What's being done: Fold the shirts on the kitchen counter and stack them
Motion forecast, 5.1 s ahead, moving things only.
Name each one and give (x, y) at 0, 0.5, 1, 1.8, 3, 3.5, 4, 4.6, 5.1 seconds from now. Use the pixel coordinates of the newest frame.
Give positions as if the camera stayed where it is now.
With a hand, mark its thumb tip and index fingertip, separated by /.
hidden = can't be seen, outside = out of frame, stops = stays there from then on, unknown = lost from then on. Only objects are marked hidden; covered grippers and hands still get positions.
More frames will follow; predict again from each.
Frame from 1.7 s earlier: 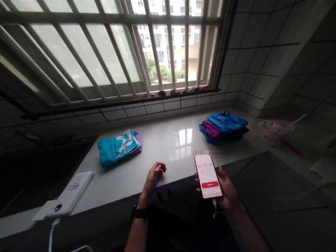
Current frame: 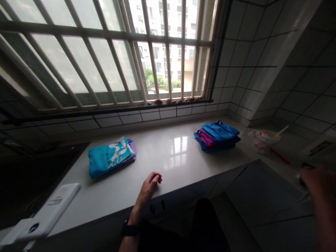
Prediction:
blue Yantai marathon T-shirt: (220, 130) (220, 130) (198, 118) (162, 170) (169, 174) (171, 175) (169, 175) (171, 175) (172, 178)

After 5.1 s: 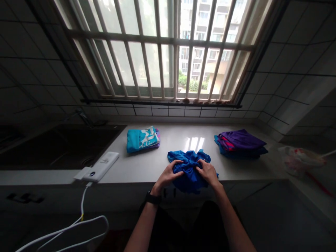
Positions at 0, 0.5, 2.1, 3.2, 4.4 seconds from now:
blue Yantai marathon T-shirt: (190, 169) (195, 164) (187, 178) (180, 169) (183, 172)
left hand: (184, 173)/(184, 162) (175, 160)/(171, 151) (170, 164)/(172, 161) (151, 134)/(156, 137) (177, 151)/(176, 145)
right hand: (196, 167)/(196, 164) (202, 156)/(203, 150) (194, 181)/(191, 174) (207, 146)/(208, 146) (212, 154)/(210, 153)

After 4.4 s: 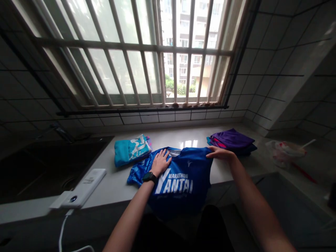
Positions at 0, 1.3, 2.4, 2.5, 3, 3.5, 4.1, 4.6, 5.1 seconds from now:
right hand: (206, 158)/(204, 156) (186, 161)/(185, 154) (182, 156)/(184, 151) (182, 156)/(184, 151) (182, 153)/(184, 147) (212, 165)/(211, 163) (217, 156)/(212, 153) (183, 161)/(184, 153) (194, 155)/(193, 147)

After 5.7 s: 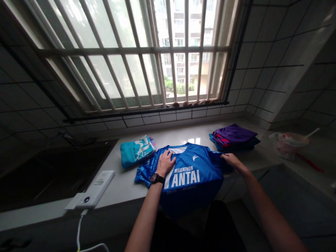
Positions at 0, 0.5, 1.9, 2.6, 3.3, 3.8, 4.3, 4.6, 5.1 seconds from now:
left hand: (174, 157)/(173, 152) (174, 157)/(173, 152) (145, 171)/(140, 172) (175, 173)/(174, 165) (166, 152)/(166, 149) (159, 165)/(156, 168) (159, 172)/(165, 169) (158, 173)/(158, 175) (148, 187)/(158, 181)
right hand: (219, 156)/(221, 161) (205, 156)/(203, 159) (200, 155)/(202, 148) (199, 155)/(202, 148) (192, 148)/(194, 148) (211, 161)/(217, 162) (209, 162)/(204, 162) (218, 169)/(213, 168) (219, 175)/(213, 168)

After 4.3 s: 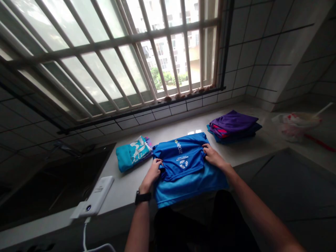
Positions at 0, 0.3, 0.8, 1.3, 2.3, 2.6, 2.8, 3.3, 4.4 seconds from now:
blue Yantai marathon T-shirt: (185, 167) (183, 167) (183, 169) (183, 164) (183, 163) (183, 163) (185, 163) (180, 161) (178, 157)
left hand: (158, 171)/(163, 168) (155, 174)/(156, 176) (147, 189)/(157, 181) (167, 175)/(164, 167) (168, 180)/(163, 179) (170, 196)/(171, 177) (159, 195)/(171, 178) (150, 167)/(152, 162) (170, 170)/(165, 163)
right hand: (208, 156)/(203, 156) (217, 163)/(213, 162) (219, 168)/(212, 161) (201, 151)/(199, 145) (196, 150)/(193, 145) (199, 169)/(195, 159) (201, 189)/(190, 176) (209, 153)/(203, 147) (188, 165)/(185, 156)

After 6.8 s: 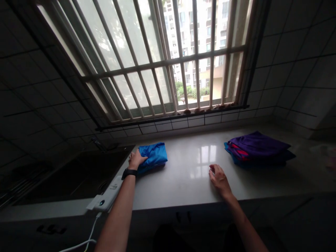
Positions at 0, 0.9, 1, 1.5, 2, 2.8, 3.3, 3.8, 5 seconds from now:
purple shirt with pink pattern: (257, 146) (257, 146) (257, 146) (257, 146) (258, 146) (191, 171) (191, 169) (197, 177) (194, 189)
left hand: (147, 156)/(141, 149) (156, 152)/(155, 150) (162, 156)/(161, 154) (179, 184)/(180, 185) (181, 185)/(182, 186) (184, 186)/(178, 171) (173, 178)/(177, 177) (175, 177)/(179, 176) (182, 184)/(170, 168)
right hand: (210, 170)/(209, 169) (211, 170)/(208, 168) (211, 170)/(208, 168) (211, 168)/(209, 169) (235, 151)/(237, 146) (198, 143)/(202, 147) (209, 139)/(209, 141) (214, 157)/(215, 146) (206, 184)/(202, 166)

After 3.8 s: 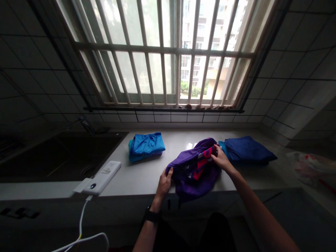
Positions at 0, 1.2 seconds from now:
purple shirt with pink pattern: (194, 169) (191, 179)
left hand: (173, 167)/(175, 167) (178, 174)/(168, 158)
right hand: (210, 152)/(212, 142) (201, 176)/(199, 159)

